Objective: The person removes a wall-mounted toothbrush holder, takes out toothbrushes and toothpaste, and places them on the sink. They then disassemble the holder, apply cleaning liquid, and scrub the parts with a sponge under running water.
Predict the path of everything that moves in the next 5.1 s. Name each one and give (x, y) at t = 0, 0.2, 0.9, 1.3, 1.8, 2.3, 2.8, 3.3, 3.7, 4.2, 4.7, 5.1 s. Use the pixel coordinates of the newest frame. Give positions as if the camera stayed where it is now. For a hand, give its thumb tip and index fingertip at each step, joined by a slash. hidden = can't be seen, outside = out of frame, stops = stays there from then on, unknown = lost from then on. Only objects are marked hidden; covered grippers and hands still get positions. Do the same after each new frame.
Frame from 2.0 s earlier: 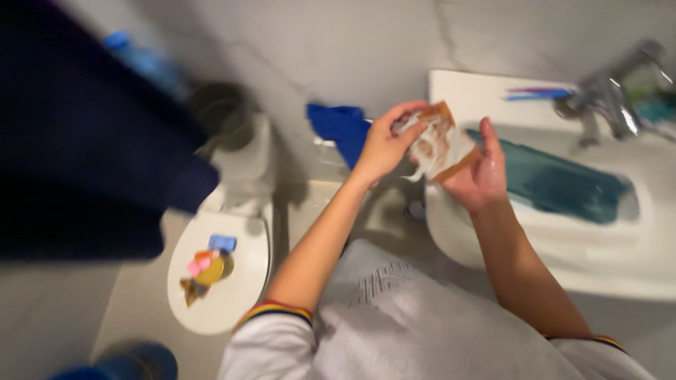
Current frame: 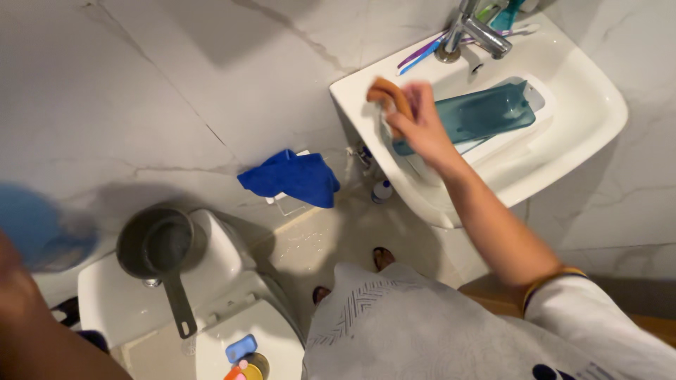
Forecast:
orange sponge: (389, 100) (368, 72) (394, 61) stops
light blue cleaner bottle: hidden (198, 176) outside outside (620, 80) (618, 88) (621, 100) (593, 97) (591, 91) (603, 85) (599, 86) (584, 67)
blue bottle cap: hidden (36, 135) (390, 77) (537, 53) (517, 82) hidden hidden hidden hidden hidden (421, 89) (499, 59)
long teal holder cover: (470, 117) (470, 117) (470, 117) (470, 117) (470, 117) (472, 108) (483, 62) (480, 60) (478, 61) (471, 104) (462, 128) (462, 128)
right hand: (389, 112)/(397, 95) (364, 87)/(370, 53) (563, 107)/(639, 21) (576, 133)/(630, 54) (556, 152)/(594, 81) (566, 159)/(607, 88) (572, 170)/(600, 102) (544, 161)/(541, 103) (551, 151)/(541, 95) (565, 155)/(586, 84) (563, 149)/(573, 86) (533, 146)/(589, 70)

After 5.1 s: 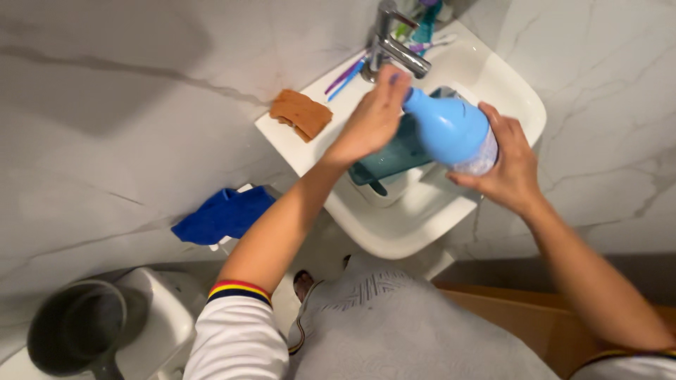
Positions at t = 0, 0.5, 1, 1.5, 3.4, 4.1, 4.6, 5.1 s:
light blue cleaner bottle: (456, 133) (427, 150) (334, 116) (254, 138) outside outside outside outside
blue bottle cap: (405, 95) (370, 114) (236, 73) (125, 111) hidden outside hidden hidden
left hand: (403, 79)/(401, 80) (376, 121)/(374, 90) (245, 70)/(228, 72) (132, 119)/(122, 107) outside outside outside (226, 105)/(216, 92)
right hand: (451, 176)/(484, 102) (425, 198)/(442, 111) (343, 167)/(349, 90) (277, 185)/(257, 101) (33, 298)/outside (67, 323)/(42, 312) outside (270, 58)/(271, 57)

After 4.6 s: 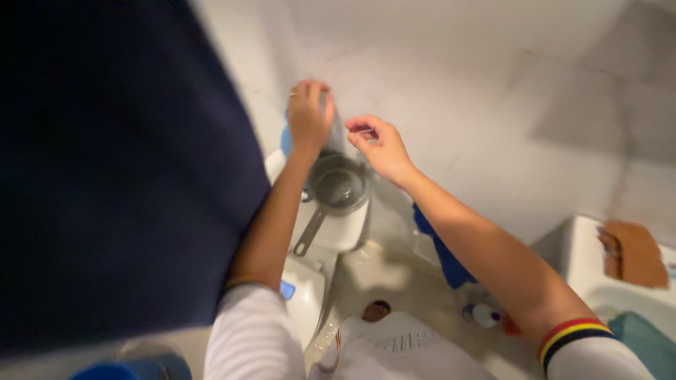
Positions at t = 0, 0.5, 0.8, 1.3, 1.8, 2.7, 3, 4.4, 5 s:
orange sponge: (633, 253) (633, 253) (597, 246) outside (659, 369) (640, 359) outside outside outside
long teal holder cover: (644, 343) (644, 343) (644, 343) (644, 343) (644, 343) (644, 343) outside outside outside
left hand: (330, 101)/(326, 91) (618, 241)/(626, 230) (617, 293)/(649, 290) outside outside outside (593, 316)/(603, 291) (627, 344)/(637, 341) (614, 336)/(627, 341)
right hand: (348, 137)/(345, 126) outside outside outside (672, 370)/(671, 356) (669, 359)/(656, 353) outside outside (613, 359)/(617, 344)

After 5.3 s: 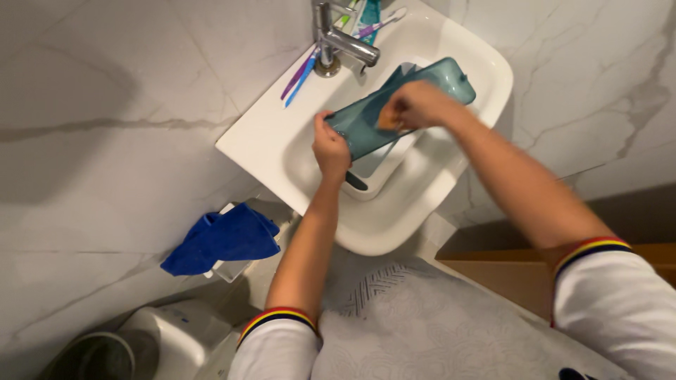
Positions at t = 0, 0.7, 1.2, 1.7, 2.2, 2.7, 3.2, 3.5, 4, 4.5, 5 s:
orange sponge: (390, 118) (378, 116) (358, 118) (423, 99) (425, 100) (406, 109) (376, 135) (358, 151) (356, 153) (375, 127) (337, 133)
long teal holder cover: (399, 109) (406, 107) (401, 107) (389, 116) (394, 118) (403, 119) (407, 119) (411, 117) (421, 95) (408, 92) (420, 121)
left hand: (332, 129)/(335, 112) (333, 124)/(341, 115) (331, 121)/(336, 109) (333, 137)/(336, 112) (333, 128)/(339, 111) (339, 133)/(344, 114) (336, 130)/(341, 124) (338, 124)/(343, 120) (331, 124)/(328, 120) (327, 122)/(333, 120) (316, 122)/(346, 119)
right hand: (402, 122)/(391, 112) (386, 118)/(386, 103) (365, 127)/(356, 117) (420, 108)/(425, 94) (434, 100)/(427, 103) (402, 113)/(403, 104) (347, 138)/(346, 134) (348, 134)/(348, 140) (354, 145)/(346, 148) (385, 124)/(378, 130) (345, 137)/(341, 134)

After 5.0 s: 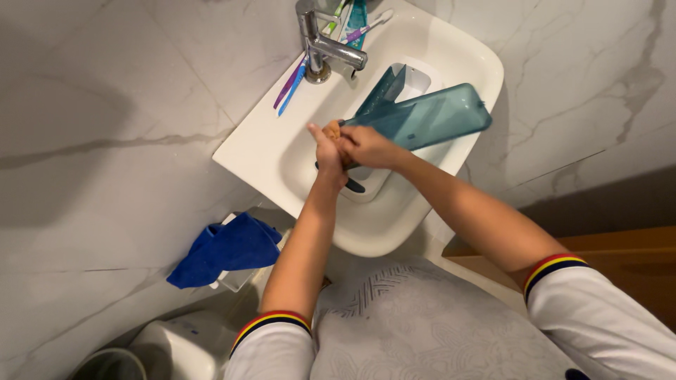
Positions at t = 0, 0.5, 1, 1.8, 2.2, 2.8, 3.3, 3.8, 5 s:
orange sponge: (335, 135) (353, 167) (398, 114) (400, 126) (379, 121) (386, 119) (393, 116) (385, 96) (415, 88)
long teal holder cover: (417, 120) (416, 121) (407, 127) (411, 138) (401, 123) (397, 121) (378, 122) (385, 111) (382, 133)
left hand: (314, 125)/(344, 121) (349, 135)/(346, 130) (361, 142)/(365, 129) (362, 145)/(367, 132) (363, 142)/(366, 128) (353, 135)/(359, 120) (319, 132)/(324, 123) (331, 150)/(333, 141) (320, 122)/(333, 137)
right hand: (343, 139)/(338, 137) (350, 159)/(361, 169) (394, 121)/(396, 117) (410, 122)/(411, 118) (381, 128)/(383, 128) (426, 98)/(424, 90) (396, 122)/(389, 119) (400, 66)/(398, 86) (407, 89)/(402, 84)

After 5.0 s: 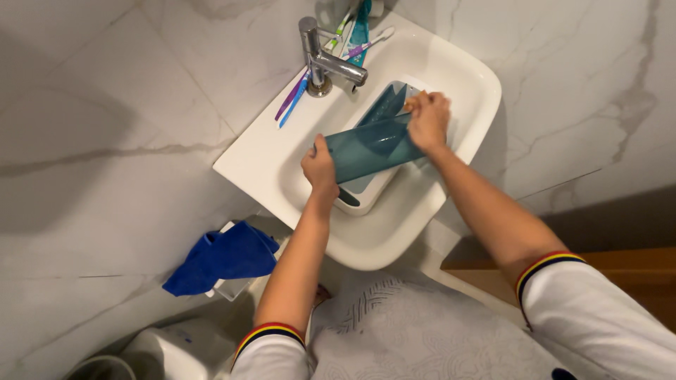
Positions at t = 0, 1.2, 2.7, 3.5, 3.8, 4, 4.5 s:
orange sponge: (411, 104) (320, 151) (345, 96) (380, 106) (376, 124) (364, 149) (385, 153)
long teal holder cover: (378, 147) (386, 146) (267, 146) (271, 137) (261, 144) stops
small teal holder insert: (386, 109) (386, 109) (386, 109) (386, 109) (362, 138) (357, 129) (365, 123)
left hand: (318, 136)/(330, 149) (305, 143)/(318, 154) (215, 192)/(228, 185) (232, 187)/(222, 189) (261, 183)/(242, 180) (336, 149)/(333, 144) (358, 121)/(386, 127)
right hand: (402, 105)/(398, 100) (329, 155)/(326, 144) (336, 112)/(336, 93) (371, 113)/(382, 100) (361, 145)/(381, 130) (360, 167)/(371, 152) (380, 177)/(390, 159)

